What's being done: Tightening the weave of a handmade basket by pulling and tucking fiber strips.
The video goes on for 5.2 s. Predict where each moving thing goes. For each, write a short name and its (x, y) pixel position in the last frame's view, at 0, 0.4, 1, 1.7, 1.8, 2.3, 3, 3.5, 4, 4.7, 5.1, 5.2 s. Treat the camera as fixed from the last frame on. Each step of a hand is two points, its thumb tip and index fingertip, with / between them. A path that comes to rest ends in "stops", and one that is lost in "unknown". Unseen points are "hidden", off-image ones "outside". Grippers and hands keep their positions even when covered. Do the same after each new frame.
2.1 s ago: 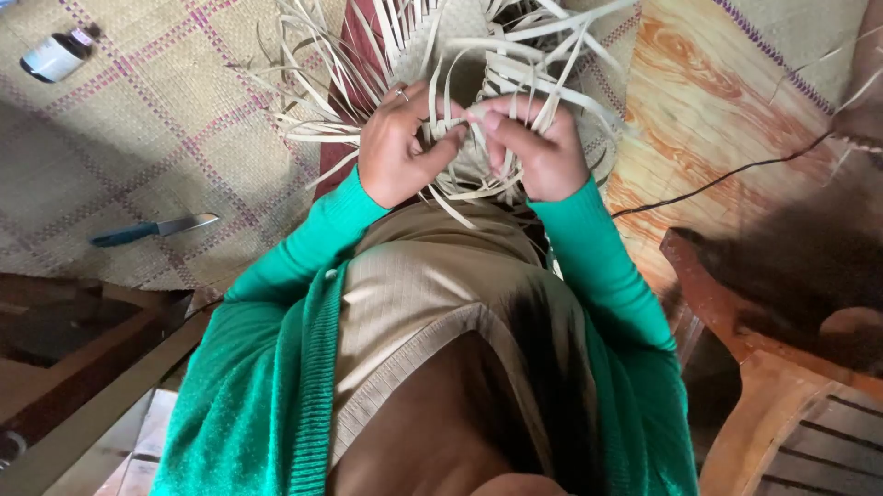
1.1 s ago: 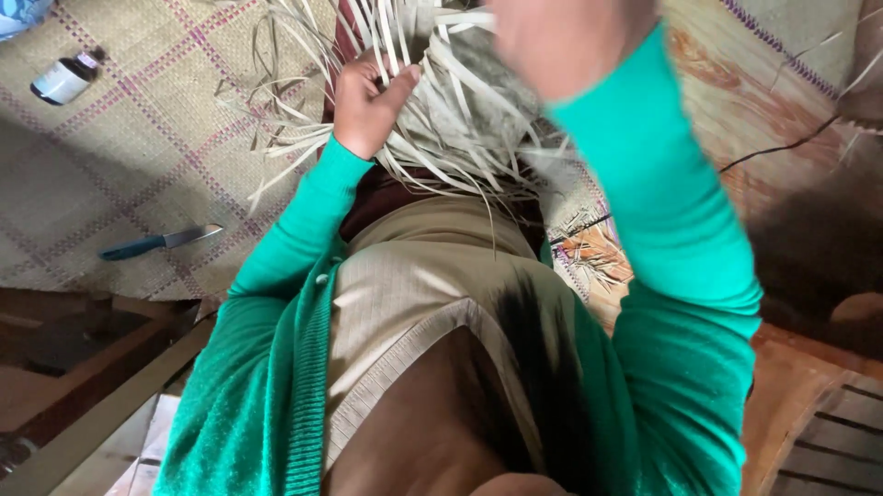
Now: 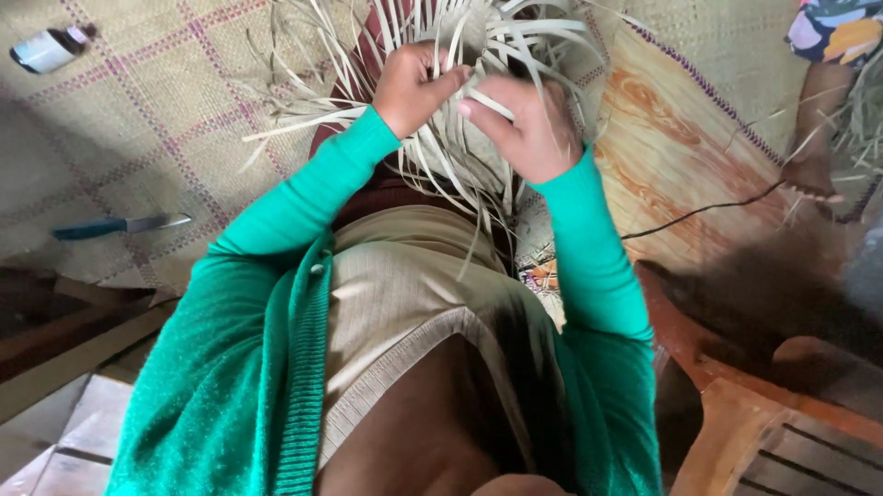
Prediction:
partly woven fiber basket: (469, 90) (483, 104) (472, 95) (460, 92) (460, 94) (449, 93) (458, 91) (462, 90) (456, 85) (454, 95) stops
left hand: (462, 77)/(454, 85) (451, 87)/(450, 55) (350, 42)/(366, 80) (425, 85)/(419, 69) (425, 93)/(418, 90) (399, 92)/(406, 94) (414, 96)/(408, 91) (428, 99)/(419, 102) (414, 95)/(406, 95) (418, 113)/(422, 112) (412, 113)/(409, 114) (413, 110)/(408, 110)
right hand: (466, 105)/(476, 103) (421, 70)/(424, 75) (483, 78)/(487, 75) (472, 91)/(482, 87) (472, 91)/(480, 88) (482, 124)/(479, 86) (477, 129)/(476, 90) (470, 191)/(469, 114) (445, 136)/(439, 117) (433, 84)/(441, 83) stops

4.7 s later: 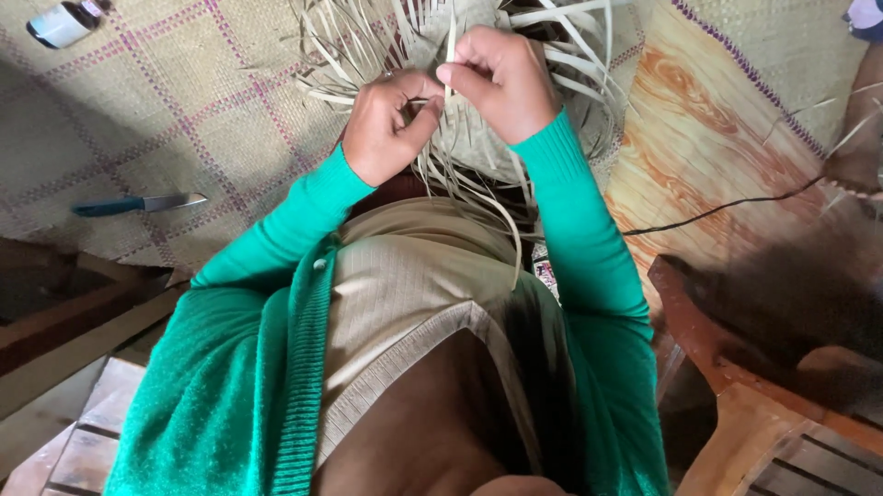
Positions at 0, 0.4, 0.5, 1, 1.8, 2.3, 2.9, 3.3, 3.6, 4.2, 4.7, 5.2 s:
left hand: (433, 109)/(438, 108) (427, 107)/(424, 109) (429, 105)/(423, 105) (415, 99)/(424, 93) (432, 101)/(423, 69) (419, 90)/(428, 75) (438, 120)/(439, 116) (453, 128)/(457, 124) (440, 119)/(451, 115) (441, 118)/(442, 125) (447, 119)/(448, 120) (458, 119)/(452, 118)
right hand: (450, 77)/(459, 76) (453, 71)/(463, 73) (451, 71)/(462, 73) (445, 71)/(459, 72) (466, 67)/(467, 63) (499, 89)/(492, 85) (528, 99)/(495, 79) (470, 100)/(473, 97) (468, 147)/(462, 141) (468, 162)/(465, 155) (458, 155)/(459, 149) (495, 81)/(479, 67)

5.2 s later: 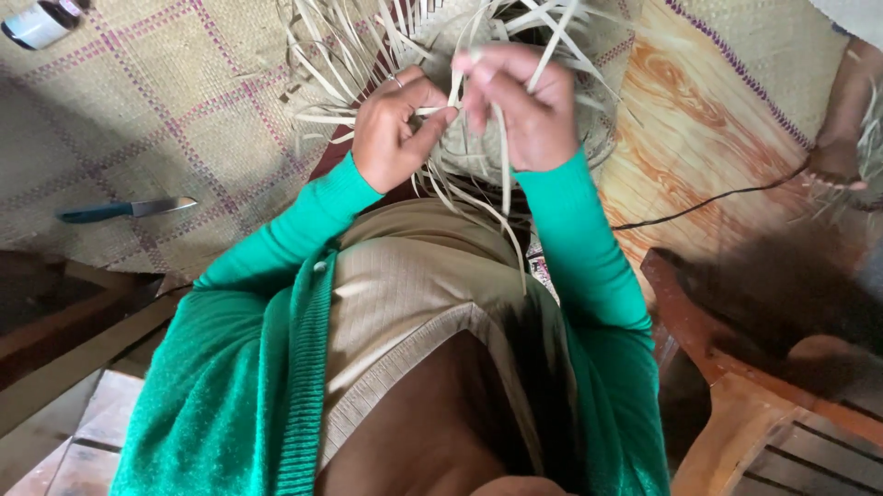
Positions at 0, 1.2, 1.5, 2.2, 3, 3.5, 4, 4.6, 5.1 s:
left hand: (448, 116)/(442, 115) (440, 107)/(433, 114) (447, 114)/(440, 112) (450, 116)/(441, 127) (456, 117)/(463, 105) (455, 117)/(460, 107) (448, 120)/(447, 117) (450, 114)/(454, 107) (454, 117)/(460, 93)
right hand: (484, 76)/(467, 63) (517, 116)/(512, 130) (464, 145)/(465, 149) (469, 157)/(464, 149) (483, 75)/(501, 72) (462, 78)/(472, 67) (476, 144)/(482, 126) (468, 142)/(470, 143) (485, 90)/(465, 83)

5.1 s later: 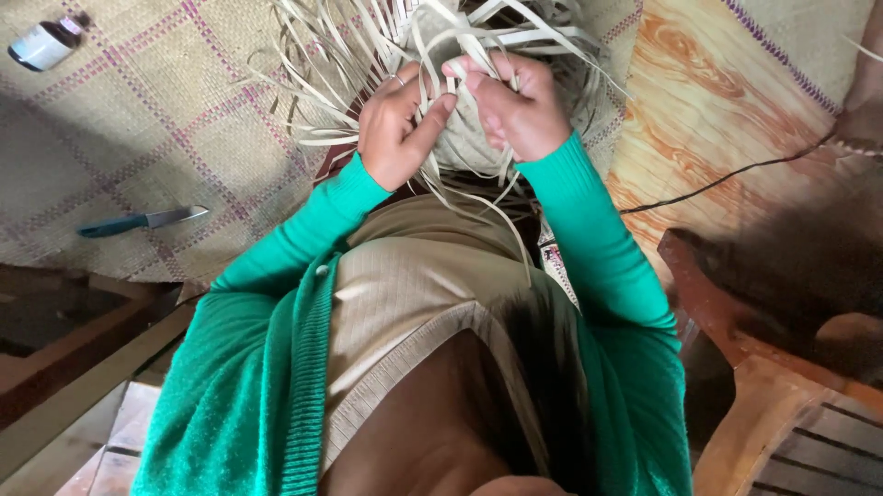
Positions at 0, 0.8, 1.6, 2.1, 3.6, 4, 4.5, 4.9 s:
left hand: (445, 107)/(450, 82) (448, 92)/(443, 107) (458, 99)/(456, 113) (440, 105)/(455, 97) (407, 94)/(406, 83) (390, 113)/(400, 96) (421, 121)/(415, 109) (434, 118)/(420, 114)

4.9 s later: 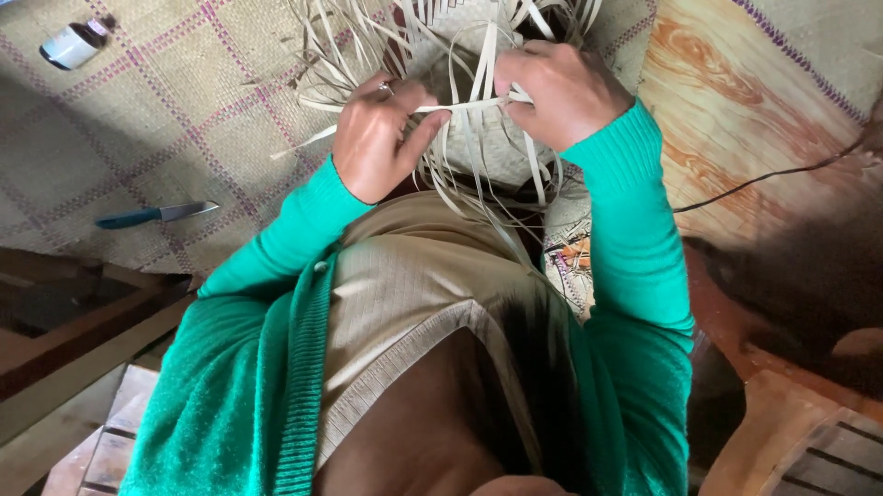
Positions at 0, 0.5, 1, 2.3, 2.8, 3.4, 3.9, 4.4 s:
partly woven fiber basket: (476, 99) (480, 96) (479, 59) (472, 82) (526, 104) (512, 98) (510, 98) (503, 92)
left hand: (439, 115)/(426, 111) (449, 103)/(438, 120) (457, 63)/(454, 62) (438, 84)/(429, 102) (458, 92)/(461, 90) (445, 92)/(446, 90) (446, 103)/(461, 89) (461, 107)/(467, 99)
right hand: (522, 103)/(514, 90) (524, 101)/(516, 87) (526, 63)/(529, 48) (527, 150)/(526, 151) (845, 287)/(850, 277) (823, 286)/(837, 278) (593, 202)/(591, 180) (480, 88)/(481, 80)

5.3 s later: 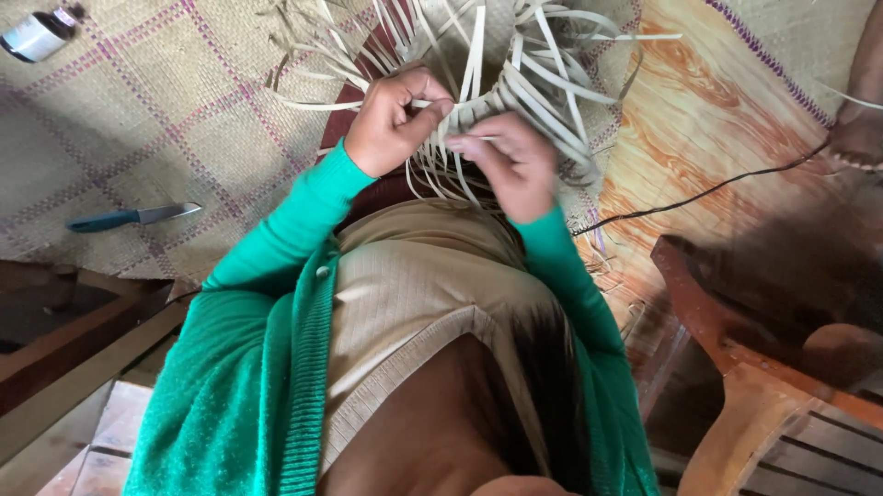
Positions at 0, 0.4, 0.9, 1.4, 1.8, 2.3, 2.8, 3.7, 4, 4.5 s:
left hand: (441, 108)/(442, 111) (445, 107)/(445, 109) (456, 107)/(454, 99) (449, 102)/(448, 103) (451, 103)/(451, 97) (449, 103)/(443, 102) (447, 98)/(439, 105) (460, 105)/(463, 87) stops
right hand: (470, 145)/(474, 139) (464, 138)/(466, 129) (481, 102)/(469, 89) (475, 77)/(481, 77) (468, 80)/(471, 76) (473, 70)/(476, 69) (481, 152)/(493, 148) (487, 89)/(468, 77) (517, 35)/(503, 58) (474, 69)/(476, 65)

